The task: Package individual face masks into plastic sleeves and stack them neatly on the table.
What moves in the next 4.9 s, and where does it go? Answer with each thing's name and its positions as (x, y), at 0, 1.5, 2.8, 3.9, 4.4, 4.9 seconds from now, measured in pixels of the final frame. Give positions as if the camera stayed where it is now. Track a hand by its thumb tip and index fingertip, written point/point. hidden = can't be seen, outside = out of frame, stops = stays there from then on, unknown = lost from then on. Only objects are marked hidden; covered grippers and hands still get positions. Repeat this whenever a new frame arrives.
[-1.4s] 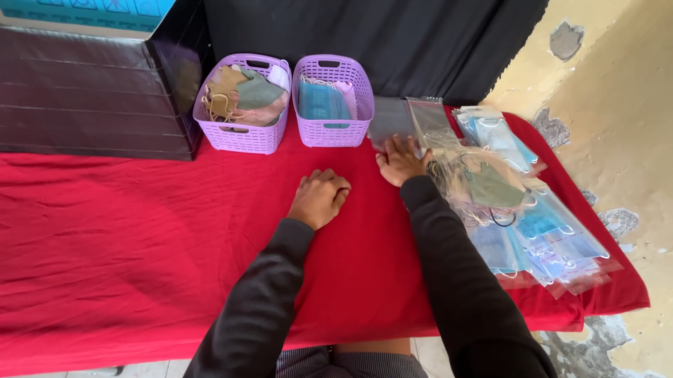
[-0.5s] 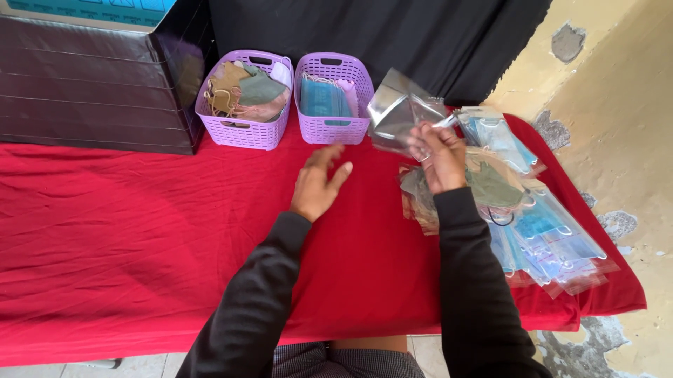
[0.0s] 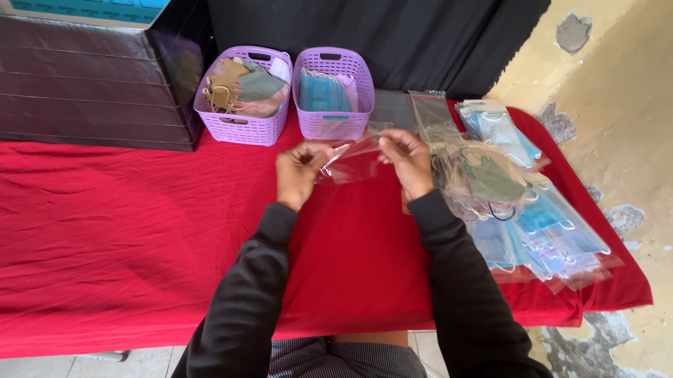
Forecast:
clear plastic sleeve: (354, 160) (362, 151) (351, 168) (360, 179) stops
green face mask: (259, 84) (259, 84) (255, 83) (339, 98) (378, 142) (405, 133)
left hand: (335, 151)/(332, 146) (276, 125)/(279, 124) (253, 112)/(257, 108) (313, 100)/(313, 89) (346, 145)/(344, 135) (344, 179)/(327, 140)
right hand: (380, 138)/(380, 132) (371, 150)/(370, 153) (357, 165)/(347, 161) (401, 127)/(399, 126) (395, 143)/(392, 142) (418, 136)/(418, 131)

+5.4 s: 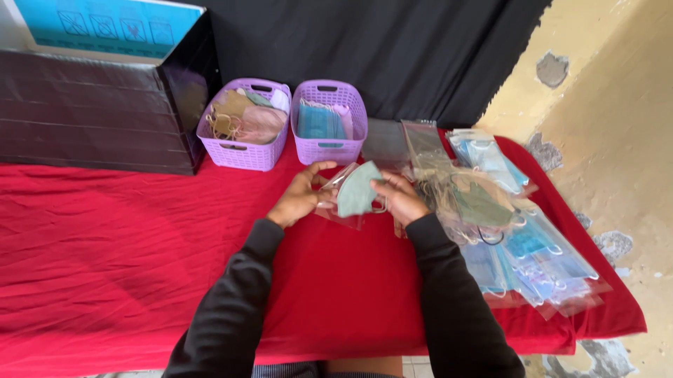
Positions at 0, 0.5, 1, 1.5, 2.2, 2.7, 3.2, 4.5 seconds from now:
clear plastic sleeve: (339, 195) (331, 173) (346, 177) (331, 165) (306, 167) (305, 166) (309, 168) (320, 169)
green face mask: (359, 189) (368, 171) (347, 182) (337, 177) (391, 151) (356, 165) (351, 170) (340, 173)
left hand: (337, 193)/(334, 163) (314, 174)/(306, 148) (337, 169)/(331, 163) (325, 156)/(317, 157) (296, 148)/(292, 147) (285, 148)/(282, 151) (287, 151)/(288, 154) (310, 154)/(319, 143)
right hand: (368, 183)/(365, 173) (376, 173)/(374, 175) (353, 198)/(345, 184) (337, 185)/(335, 182) (386, 161)/(394, 151) (349, 177)/(356, 167) (343, 181)/(353, 173) (332, 185)/(339, 177)

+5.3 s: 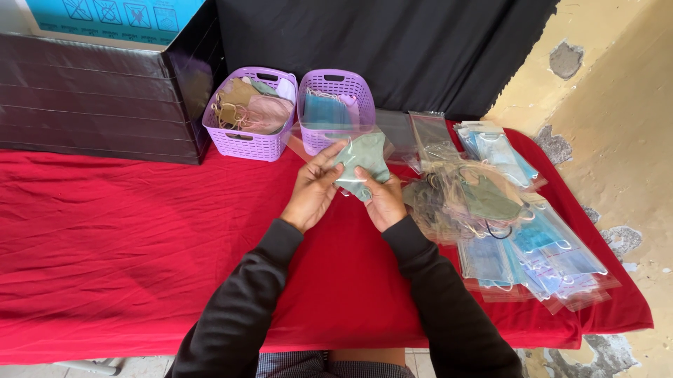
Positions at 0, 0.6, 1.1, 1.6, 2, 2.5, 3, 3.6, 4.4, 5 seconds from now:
green face mask: (361, 162) (347, 153) (347, 155) (343, 170) (344, 164) (340, 161) (334, 154) (334, 150) (334, 147) (333, 142)
left hand: (343, 165)/(343, 139) (339, 162)/(338, 139) (345, 157)/(349, 162) (307, 145)/(308, 118) (319, 151)/(324, 127) (307, 145)/(316, 124) (310, 144)/(323, 128) (319, 146)/(331, 144) (322, 147)/(334, 145) (327, 146)/(339, 149)
right hand: (352, 167)/(356, 161) (361, 167)/(362, 167) (370, 159)/(366, 161) (355, 171)/(354, 162) (360, 169)/(362, 156) (367, 167)/(362, 155) (365, 176)/(353, 152) (364, 179)/(350, 159) (366, 179)/(346, 149) (366, 181)/(351, 151)

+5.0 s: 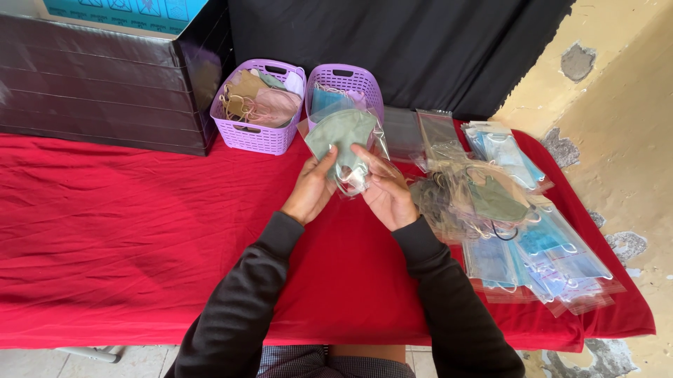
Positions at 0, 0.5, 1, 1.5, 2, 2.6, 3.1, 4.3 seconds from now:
clear plastic sleeve: (344, 145) (347, 145) (341, 146) (352, 152) (355, 155) (352, 166) stops
green face mask: (341, 138) (343, 138) (336, 138) (344, 139) (345, 152) (340, 163) (337, 164) (351, 166)
left hand: (335, 142)/(347, 145) (339, 143)/(353, 150) (324, 136)/(340, 142) (340, 152)/(351, 159) (316, 131)/(338, 130) (334, 149)/(344, 151) (328, 153)/(333, 149) (340, 167)/(353, 157)
right hand: (373, 179)/(358, 147) (380, 175)/(357, 143) (373, 179)/(354, 146) (376, 175)/(358, 144) (376, 164)/(368, 156) (368, 180)/(353, 165) (368, 179)/(360, 165) (398, 148)/(361, 158)

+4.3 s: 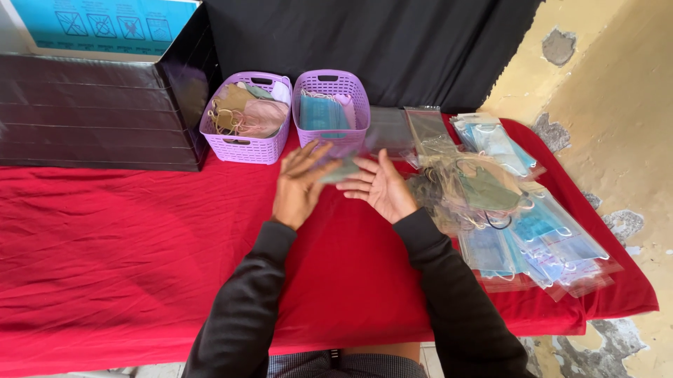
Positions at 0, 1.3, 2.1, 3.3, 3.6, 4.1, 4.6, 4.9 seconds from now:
clear plastic sleeve: (341, 168) (343, 188) (344, 172) (484, 178) (480, 174) (471, 178) (498, 187) (498, 187)
green face mask: (340, 170) (339, 199) (348, 181) (482, 177) (477, 172) (469, 175) (498, 187) (498, 187)
left hand: (328, 172)/(340, 162) (335, 167)/(334, 172) (331, 172)/(329, 167) (338, 200)/(347, 165) (333, 199)/(342, 179) (327, 201)/(331, 188) (329, 201)/(332, 188) (326, 192)/(330, 184)
right hand: (385, 149)/(351, 162) (349, 180)/(351, 176) (370, 170)/(370, 160) (505, 173)/(505, 170) (479, 172)/(491, 148) (488, 153)/(483, 142) (384, 193)/(377, 187) (382, 194)/(378, 186)

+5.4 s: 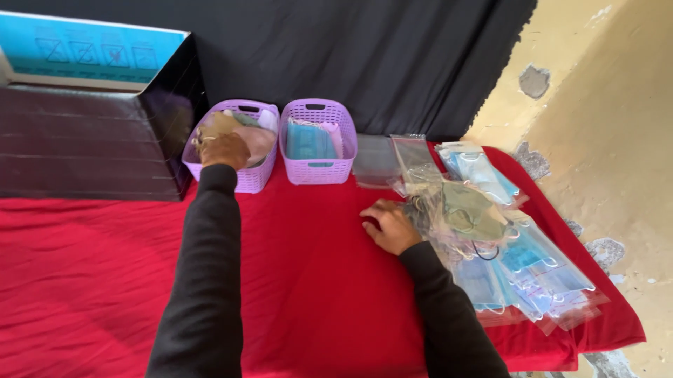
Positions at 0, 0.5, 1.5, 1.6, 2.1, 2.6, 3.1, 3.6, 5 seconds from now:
pink face mask: (258, 142) (258, 147) (318, 253) stops
clear plastic sleeve: hidden hidden (387, 170) (386, 172) (395, 163) (350, 192) (343, 207) (321, 189) (317, 191)
left hand: (242, 146)/(235, 147) (238, 149)/(235, 149) (278, 230)/(286, 225) (279, 232)/(285, 227) (277, 221)/(285, 214) (336, 177)/(334, 180) (335, 190)/(331, 178) (323, 182)/(319, 181) (282, 178)/(294, 159)
right hand: (364, 223)/(360, 216) (369, 222)/(365, 215) (371, 196)/(377, 182) (372, 197)/(380, 182) (402, 194)/(404, 154) (401, 219)/(364, 194) (364, 203)/(359, 202) (353, 208)/(355, 202) (357, 206)/(345, 197)

